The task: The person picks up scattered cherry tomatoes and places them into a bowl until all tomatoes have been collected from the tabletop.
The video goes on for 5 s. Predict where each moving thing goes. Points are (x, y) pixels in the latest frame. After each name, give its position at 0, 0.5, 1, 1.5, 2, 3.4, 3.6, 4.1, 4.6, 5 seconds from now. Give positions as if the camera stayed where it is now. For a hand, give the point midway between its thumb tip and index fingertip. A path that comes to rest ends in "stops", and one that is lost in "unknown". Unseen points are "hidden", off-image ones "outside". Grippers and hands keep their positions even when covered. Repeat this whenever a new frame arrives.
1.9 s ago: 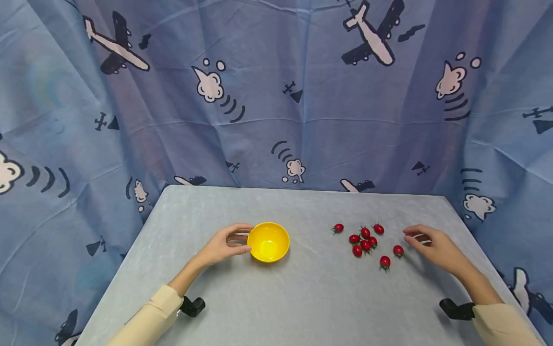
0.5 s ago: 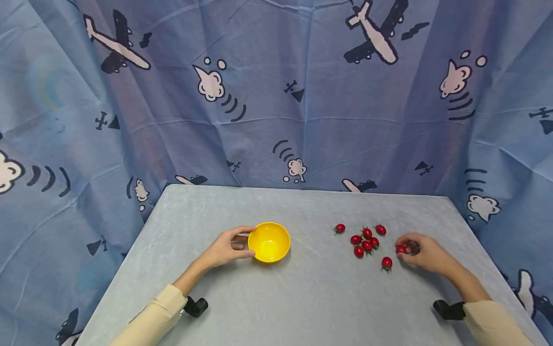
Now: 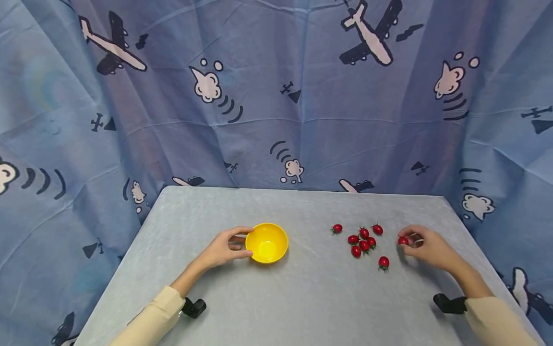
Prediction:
red cherry tomato: (404, 240) (386, 225) (359, 221) (338, 221) (309, 227) (264, 245) stops
right hand: (407, 242) (391, 226) (365, 221) (344, 222) (318, 228) (299, 237) (312, 234) (346, 232) (375, 237) (390, 247)

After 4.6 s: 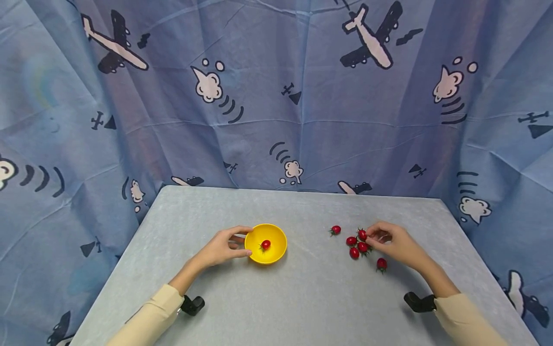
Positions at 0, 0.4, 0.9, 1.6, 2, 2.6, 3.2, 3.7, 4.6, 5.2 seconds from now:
red cherry tomato: (381, 263) (381, 263) (381, 263) (382, 262) (385, 254) (376, 237) (347, 227) (323, 228) (294, 230) (280, 237)
right hand: (374, 239) (388, 249) (387, 260) (386, 264) (389, 256) (382, 238) (354, 228) (330, 229) (301, 233) (287, 239)

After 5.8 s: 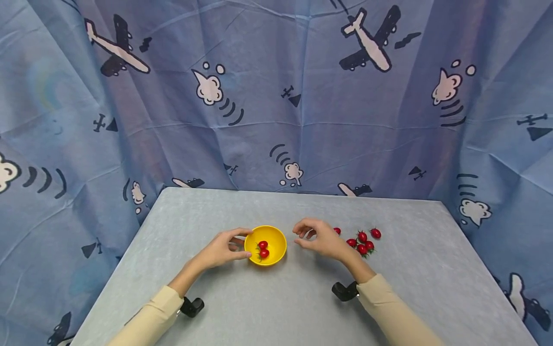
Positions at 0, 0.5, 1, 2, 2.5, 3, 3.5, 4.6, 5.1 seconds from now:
red cherry tomato: (376, 234) (376, 234) (376, 234) (376, 234) (375, 233) (377, 230) (379, 225) (343, 219) (325, 225)
right hand: (304, 237) (338, 231) (375, 232) (384, 231) (383, 234) (385, 231) (386, 226) (351, 221) (334, 227)

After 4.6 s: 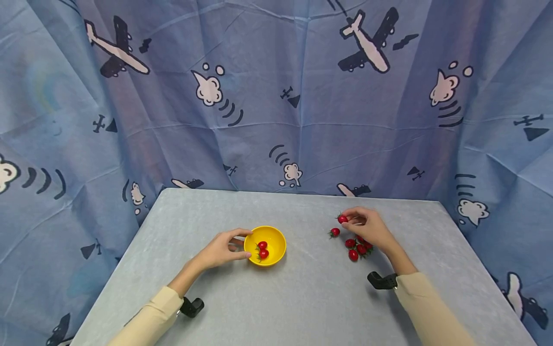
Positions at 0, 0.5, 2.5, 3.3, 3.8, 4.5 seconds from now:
red cherry tomato: (342, 219) (324, 226) (272, 249) stops
right hand: (351, 221) (333, 228) (314, 233) (372, 231) (382, 239) (377, 244)

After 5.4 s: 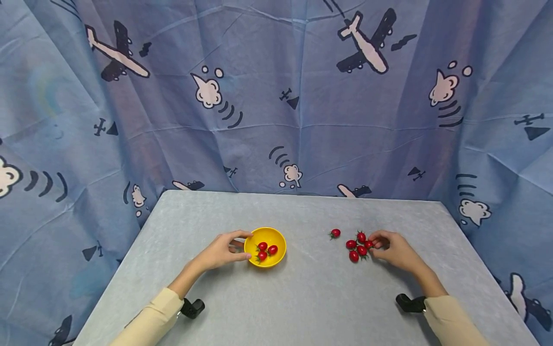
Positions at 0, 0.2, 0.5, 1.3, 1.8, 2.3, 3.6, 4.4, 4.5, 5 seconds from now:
red cherry tomato: (369, 244) (369, 245) (369, 244) (360, 226) (332, 226) (307, 232) (270, 246) stops
right hand: (377, 246) (376, 246) (376, 246) (368, 227) (341, 228) (316, 234) (295, 242) (344, 232) (353, 232) (376, 235)

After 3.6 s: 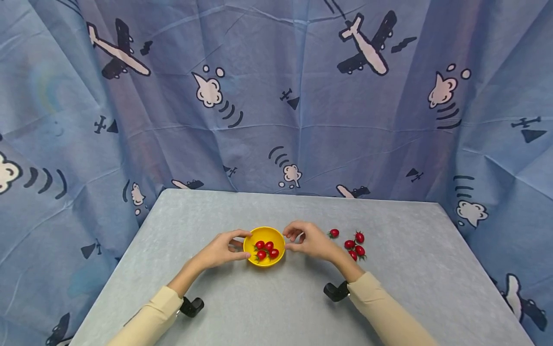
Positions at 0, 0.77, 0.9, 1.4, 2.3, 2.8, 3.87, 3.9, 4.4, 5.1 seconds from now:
red cherry tomato: (359, 237) (359, 237) (359, 237) (359, 237) (359, 237) (360, 235) (359, 227) (358, 226) (346, 223) (319, 224)
right hand: (294, 242) (343, 232) (352, 232) (374, 236) (368, 233) (366, 235) (366, 227) (366, 227) (353, 224) (327, 225)

